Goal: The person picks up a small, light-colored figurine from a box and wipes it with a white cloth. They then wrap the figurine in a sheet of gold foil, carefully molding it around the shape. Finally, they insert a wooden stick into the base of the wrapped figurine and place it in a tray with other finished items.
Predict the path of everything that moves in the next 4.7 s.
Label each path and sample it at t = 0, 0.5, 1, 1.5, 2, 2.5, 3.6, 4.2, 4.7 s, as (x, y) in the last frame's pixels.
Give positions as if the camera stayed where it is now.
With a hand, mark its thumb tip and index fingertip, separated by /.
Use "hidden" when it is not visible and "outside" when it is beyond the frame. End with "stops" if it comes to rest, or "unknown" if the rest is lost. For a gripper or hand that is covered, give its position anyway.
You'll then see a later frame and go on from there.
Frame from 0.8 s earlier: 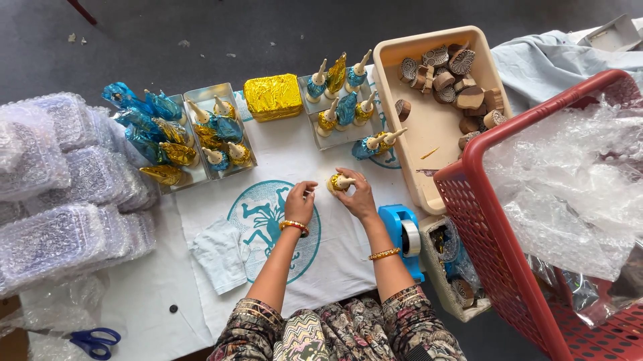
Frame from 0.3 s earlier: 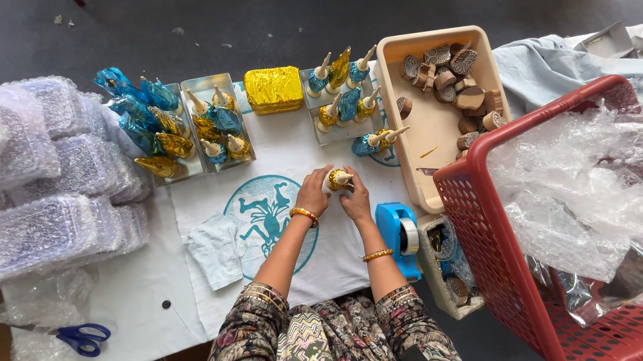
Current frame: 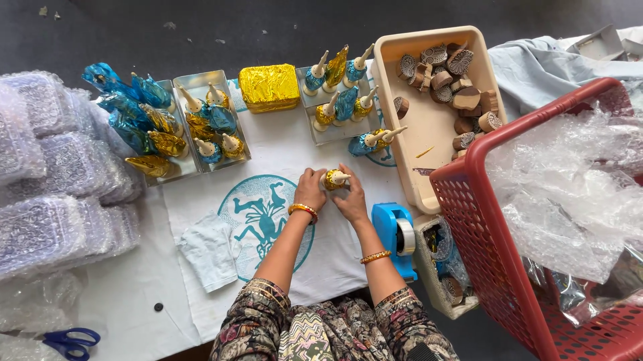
gold foil-wrapped figurine with pointed tip: (335, 178) (348, 182) (349, 185) (347, 181) (345, 180) (341, 179) (339, 180) (336, 186) (336, 185)
left hand: (322, 192)/(327, 170) (323, 188)/(328, 174) (331, 180)/(333, 177) (320, 174)/(325, 177) (326, 179)/(328, 184) (323, 180)/(325, 185) (323, 191)/(318, 177) (340, 196)/(341, 174) (339, 199)/(338, 172)
right hand: (333, 194)/(341, 163) (346, 188)/(353, 167) (346, 196)/(349, 171) (346, 193)/(347, 169) (344, 191)/(344, 168) (343, 185)/(342, 167) (334, 187)/(336, 166) (337, 187)/(341, 181) (338, 185)/(339, 182)

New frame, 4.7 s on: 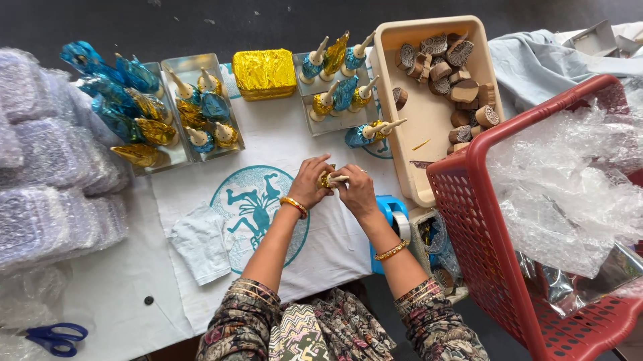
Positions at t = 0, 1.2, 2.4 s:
gold foil-wrapped figurine with pointed tip: (330, 179) (337, 175) (349, 143)
left hand: (332, 193)/(331, 166) (274, 238)/(275, 220) (265, 252)/(265, 237)
right hand: (332, 180)/(333, 176) (338, 174)/(341, 168) (325, 207)/(318, 191)

